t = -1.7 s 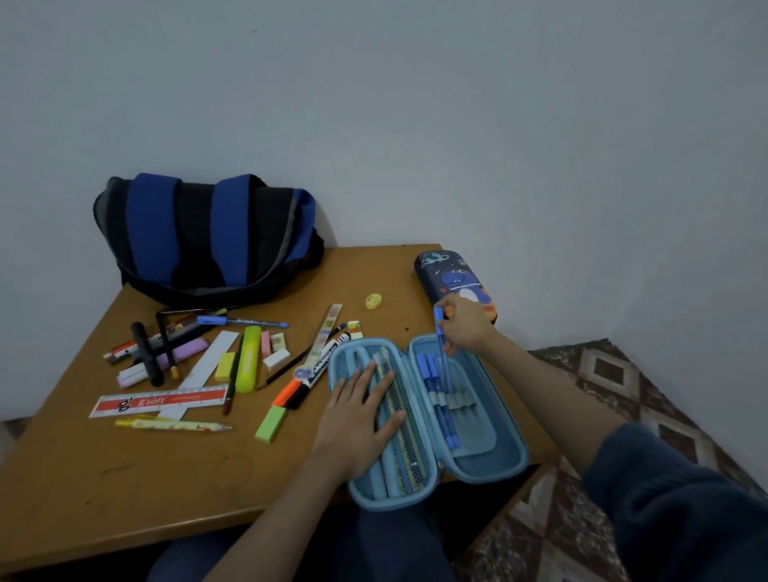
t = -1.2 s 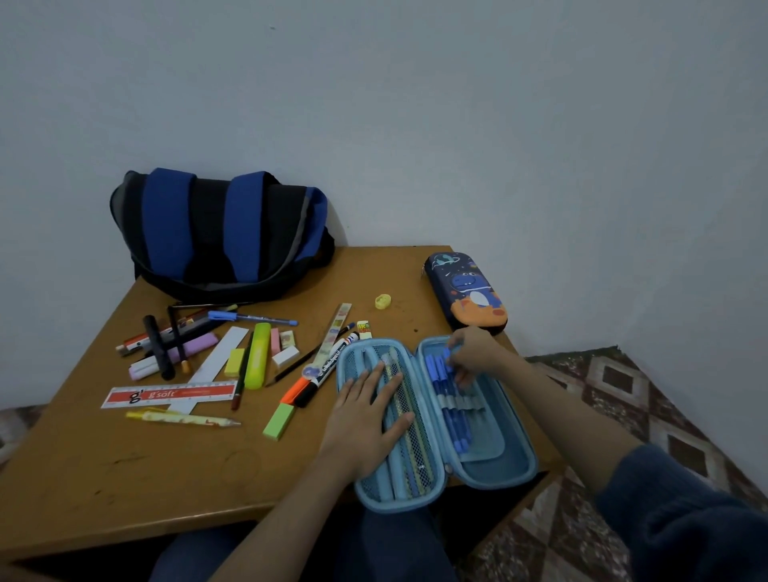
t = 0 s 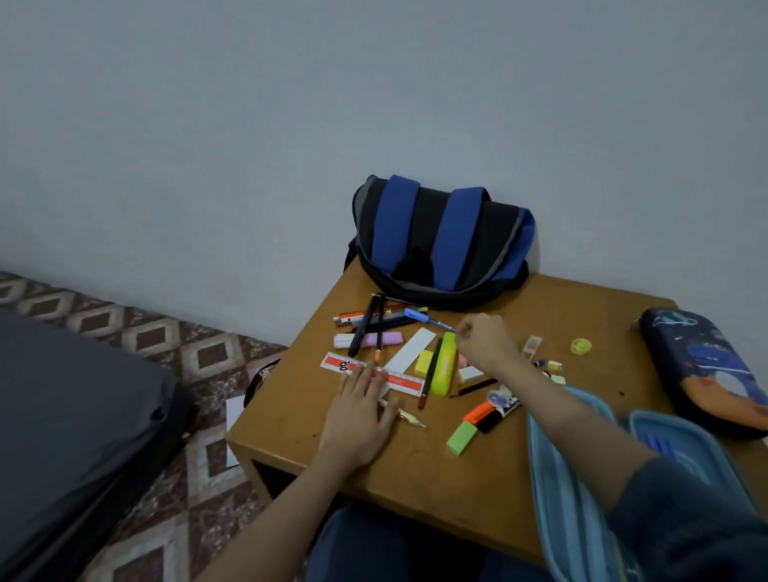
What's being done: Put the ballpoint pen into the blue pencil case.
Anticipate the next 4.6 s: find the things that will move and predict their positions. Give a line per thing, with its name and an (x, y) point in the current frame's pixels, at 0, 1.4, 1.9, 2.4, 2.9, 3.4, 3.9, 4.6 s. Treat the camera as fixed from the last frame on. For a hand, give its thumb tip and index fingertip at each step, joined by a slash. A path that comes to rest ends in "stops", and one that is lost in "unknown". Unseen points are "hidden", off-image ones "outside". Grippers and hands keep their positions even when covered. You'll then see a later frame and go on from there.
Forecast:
blue ballpoint pen: (437, 323) (649, 361) (727, 437) (686, 445) (674, 482) (679, 506) (682, 507) (687, 489)
left hand: (399, 392)/(384, 359) (574, 442)/(557, 388) (628, 513)/(620, 449) (626, 513)/(619, 450) (627, 512)/(619, 449) (627, 512)/(618, 448) (646, 528)/(621, 448) (509, 441)/(515, 385)
right hand: (464, 333)/(457, 334) (646, 331)/(655, 321) (725, 409)/(724, 396) (697, 421)/(686, 384) (686, 453)/(665, 416) (684, 470)/(667, 445) (690, 472)/(672, 448) (667, 420)/(662, 422)

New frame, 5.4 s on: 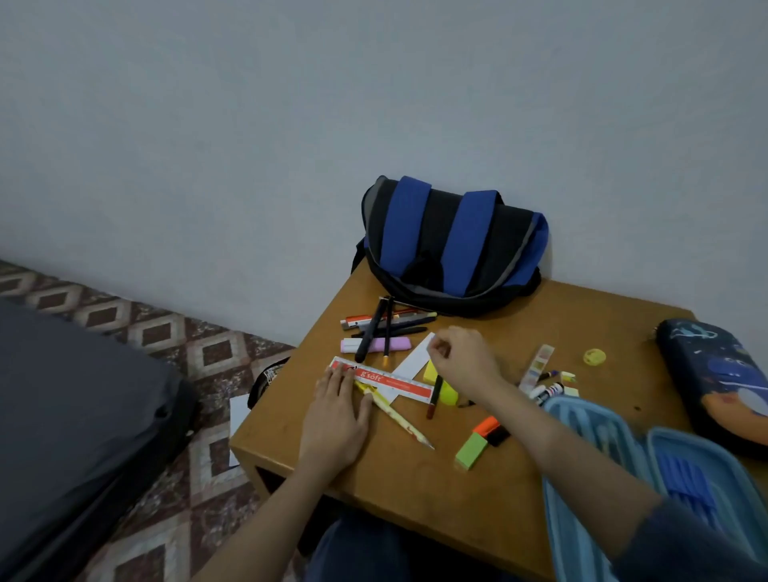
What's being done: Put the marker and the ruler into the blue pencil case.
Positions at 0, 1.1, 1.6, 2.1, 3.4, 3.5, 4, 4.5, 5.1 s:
black and white pen: (377, 316) hidden (388, 304) (415, 280) (767, 459) (765, 460) (734, 470) (724, 502) (733, 526)
left hand: (372, 386)/(350, 357) (368, 382)/(345, 353) (369, 384)/(344, 355) (371, 384)/(348, 349) (657, 546)/(623, 458) (657, 544)/(625, 456) (687, 568)/(629, 458) (688, 559)/(630, 457) (648, 535)/(623, 455)
right hand: (433, 343)/(431, 352) (369, 329)/(360, 312) (382, 301)/(374, 296) (408, 273)/(407, 269) (757, 414)/(759, 386) (751, 415)/(760, 393) (731, 430)/(730, 400) (726, 470)/(700, 432) (726, 493)/(706, 447)

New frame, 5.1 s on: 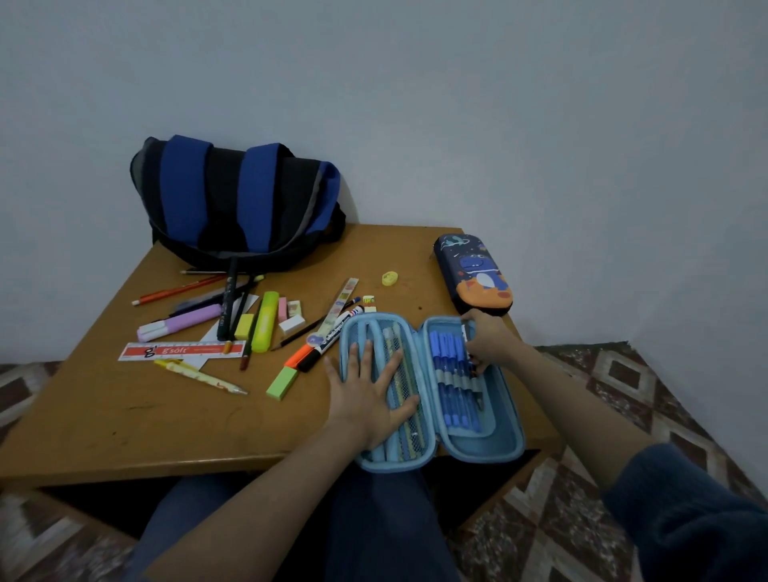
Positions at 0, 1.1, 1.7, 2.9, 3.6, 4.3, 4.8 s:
red and white ruler: (182, 350) (182, 350) (182, 350) (170, 336) (311, 278) (394, 344) (392, 356)
left hand: (417, 393)/(399, 344) (285, 345)/(266, 307) (153, 361)/(98, 347) (150, 357)/(98, 343) (175, 360)/(144, 334) (375, 388)/(361, 392) (375, 385)/(361, 394)
right hand: (469, 347)/(460, 321) (436, 333)/(434, 313) (243, 327)/(241, 331) (186, 324)/(182, 325) (322, 275)/(317, 278) (405, 342)/(404, 344) (406, 349)/(406, 352)

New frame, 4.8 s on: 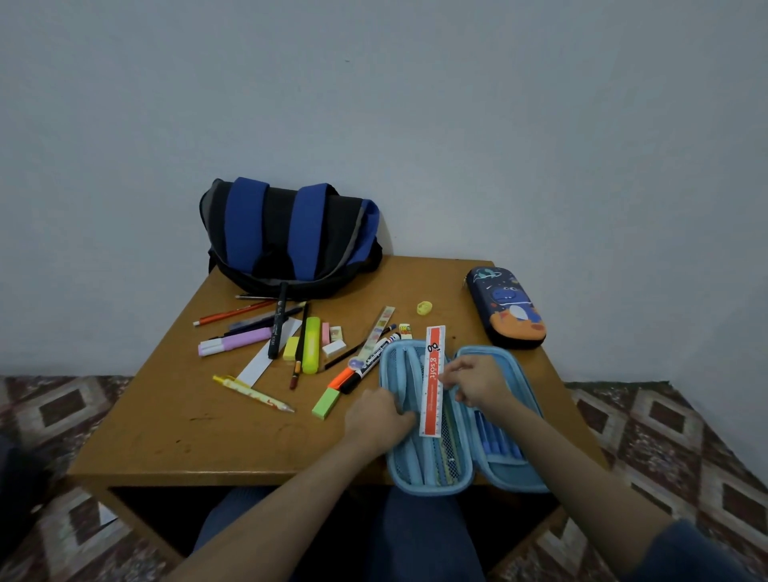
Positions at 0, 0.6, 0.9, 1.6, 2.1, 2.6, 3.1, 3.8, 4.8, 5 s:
red and white ruler: (432, 380) (411, 412) (403, 416) (386, 413) stops
white marker with black cap: (371, 362) (371, 362) (371, 362) (371, 362) (371, 362) (371, 362) (371, 362) (354, 364) (343, 304) (376, 298)
left hand: (413, 409)/(400, 417) (400, 397)/(400, 411) (399, 397)/(399, 412) (310, 363)/(314, 370) (270, 387)/(243, 357) (267, 384)/(237, 354) (268, 383)/(238, 354) (268, 383)/(238, 355) (292, 376)/(287, 356) (362, 375)/(360, 374)
right hand: (444, 375)/(445, 377) (417, 407)/(422, 412) (412, 398)/(414, 402) (398, 390)/(397, 389) (346, 359)/(343, 360) (314, 348)/(309, 355) (339, 333)/(332, 336) (383, 338)/(388, 348) (355, 300)/(357, 295) (390, 291)/(409, 256)

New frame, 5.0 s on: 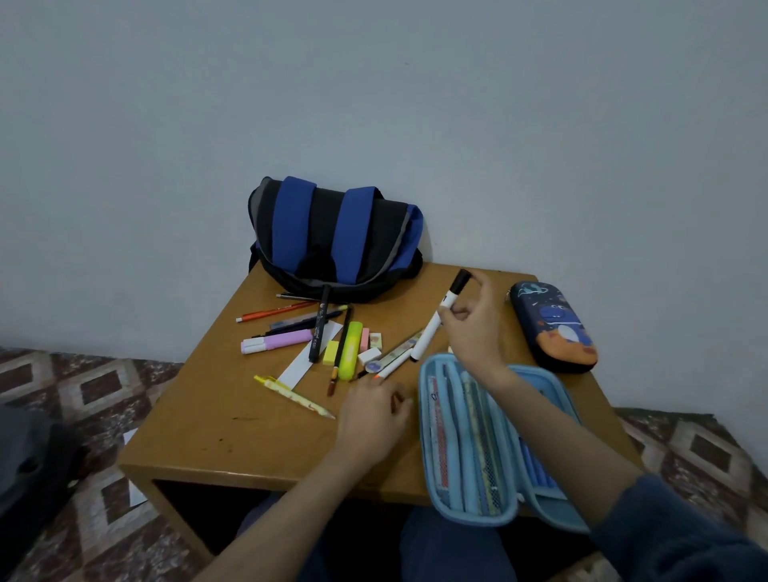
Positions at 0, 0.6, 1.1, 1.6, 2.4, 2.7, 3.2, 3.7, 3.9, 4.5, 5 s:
white marker with black cap: (440, 314) (505, 367) (473, 395) (452, 454) (437, 442) stops
yellow highlighter: (350, 350) (350, 350) (350, 350) (350, 350) (350, 350) (350, 350) (350, 350) (353, 349) (354, 348) (440, 351) (475, 382)
left hand: (410, 389)/(405, 387) (463, 436)/(445, 440) (440, 429)/(442, 441) (443, 431)/(446, 441) (360, 364)/(375, 371) (307, 379)/(295, 354) (311, 382)/(287, 353) (311, 382)/(289, 357) (310, 383)/(288, 358) (310, 386)/(299, 361) (441, 419)/(419, 432)
right hand: (443, 304)/(465, 269) (491, 351)/(519, 317) (465, 375)/(476, 344) (448, 420)/(444, 375) (444, 415)/(443, 415) (431, 368)/(427, 366) (345, 353)/(364, 364) (353, 354)/(360, 349) (358, 353)/(365, 350) (424, 349)/(435, 347) (475, 362)/(488, 362)

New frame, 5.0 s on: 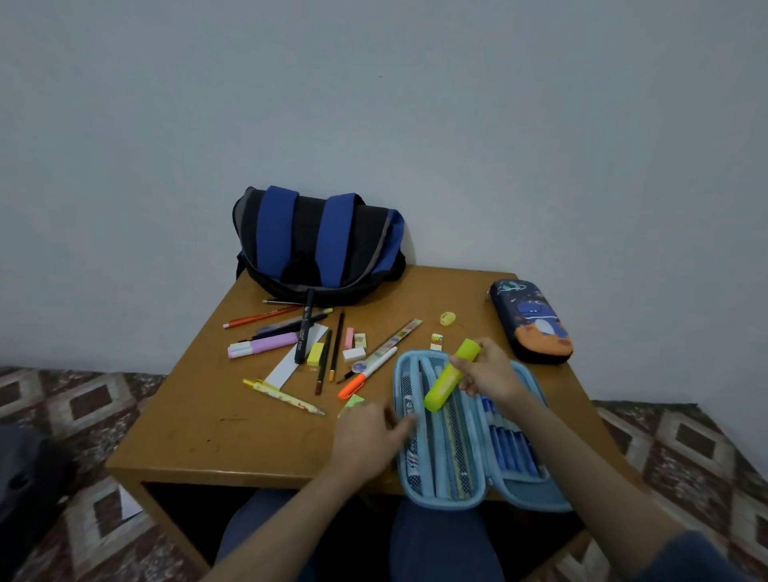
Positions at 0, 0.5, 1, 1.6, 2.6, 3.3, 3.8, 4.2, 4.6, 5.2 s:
yellow highlighter: (451, 374) (431, 413) (427, 432) (427, 437) (434, 445) (429, 437) (427, 418) (430, 444) stops
left hand: (419, 410)/(398, 424) (420, 431)/(415, 438) (429, 427)/(429, 387) (425, 427)/(409, 402) (444, 441)/(400, 404) (437, 430)/(394, 402) (433, 413)/(390, 386) (438, 447)/(396, 396) (330, 385)/(308, 364) (308, 395)/(288, 371)
right hand: (451, 356)/(463, 355) (432, 393)/(434, 373) (443, 405)/(425, 382) (423, 401)/(419, 391) (445, 407)/(435, 405) (452, 403)/(442, 410) (447, 409)/(441, 409) (446, 397)/(430, 404) (424, 376)/(416, 378) (353, 403)/(338, 392)

